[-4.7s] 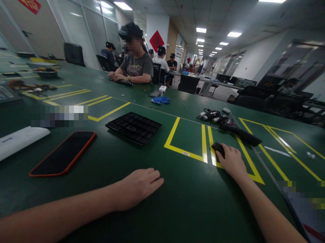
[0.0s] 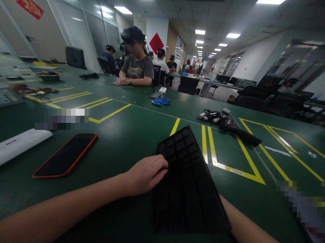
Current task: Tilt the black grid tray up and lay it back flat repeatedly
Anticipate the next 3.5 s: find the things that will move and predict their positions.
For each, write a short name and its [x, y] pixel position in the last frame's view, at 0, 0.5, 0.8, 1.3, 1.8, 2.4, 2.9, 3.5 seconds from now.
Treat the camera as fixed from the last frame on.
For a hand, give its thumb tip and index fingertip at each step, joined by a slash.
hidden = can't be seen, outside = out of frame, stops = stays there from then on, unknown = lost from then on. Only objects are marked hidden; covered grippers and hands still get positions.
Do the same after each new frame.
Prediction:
black grid tray: [189, 184] [189, 183] [189, 182] [135, 124] stops
left hand: [164, 171]/[166, 172] [168, 180]/[168, 163] [169, 179]/[169, 164] [138, 126]/[130, 127] [152, 153]/[165, 145] [168, 227]/[183, 203] [158, 170]/[166, 164] [135, 123]/[136, 124]

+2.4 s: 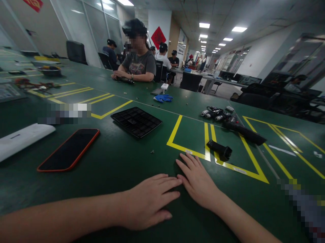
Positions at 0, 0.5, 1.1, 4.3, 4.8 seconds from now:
black grid tray: [136, 122] [136, 122] [136, 122] [190, 175] [190, 175]
left hand: [171, 224]/[186, 201] [161, 168]/[168, 161] [137, 119]/[138, 120] [170, 163]/[169, 164] [169, 165]/[169, 155]
right hand: [182, 174]/[176, 160] [215, 149]/[215, 142] [215, 150]/[215, 142] unknown

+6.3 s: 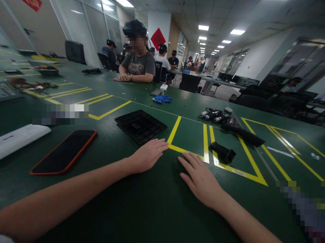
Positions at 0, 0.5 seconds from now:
left hand: [162, 156]/[170, 152] [170, 177]/[177, 171]
right hand: [184, 173]/[179, 157] [216, 150]/[219, 144]

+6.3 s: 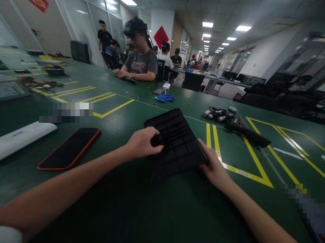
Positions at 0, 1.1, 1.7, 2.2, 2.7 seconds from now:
black grid tray: [175, 143] [135, 122] stops
small black plastic stand: hidden [223, 152] [216, 147] stops
left hand: [161, 147]/[158, 137] [165, 158]/[171, 157] [176, 203]/[189, 184] [162, 155]/[159, 153] [138, 116]/[136, 119]

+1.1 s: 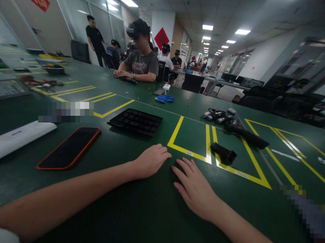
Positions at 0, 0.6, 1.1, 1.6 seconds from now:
small black plastic stand: [223, 153] [216, 148] stops
left hand: [165, 159]/[171, 158] [177, 204]/[189, 185] [162, 155]/[159, 154] [139, 117]/[137, 119]
right hand: [177, 184]/[171, 168] [213, 151]/[215, 143] stops

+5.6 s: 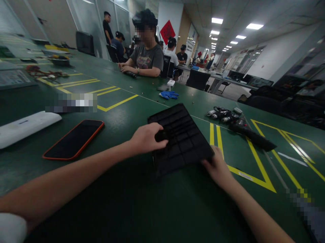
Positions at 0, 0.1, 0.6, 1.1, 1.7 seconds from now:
black grid tray: [179, 140] [162, 123] [143, 118] stops
small black plastic stand: hidden [217, 144] [227, 151] stops
left hand: [166, 141]/[163, 132] [156, 127]/[150, 123] [149, 128]/[158, 121] [176, 187]/[190, 168] [165, 154]/[161, 150]
right hand: [202, 155]/[201, 140] [215, 148]/[217, 136] [215, 149]/[221, 139] [198, 159]/[197, 145] [223, 150]/[228, 144]

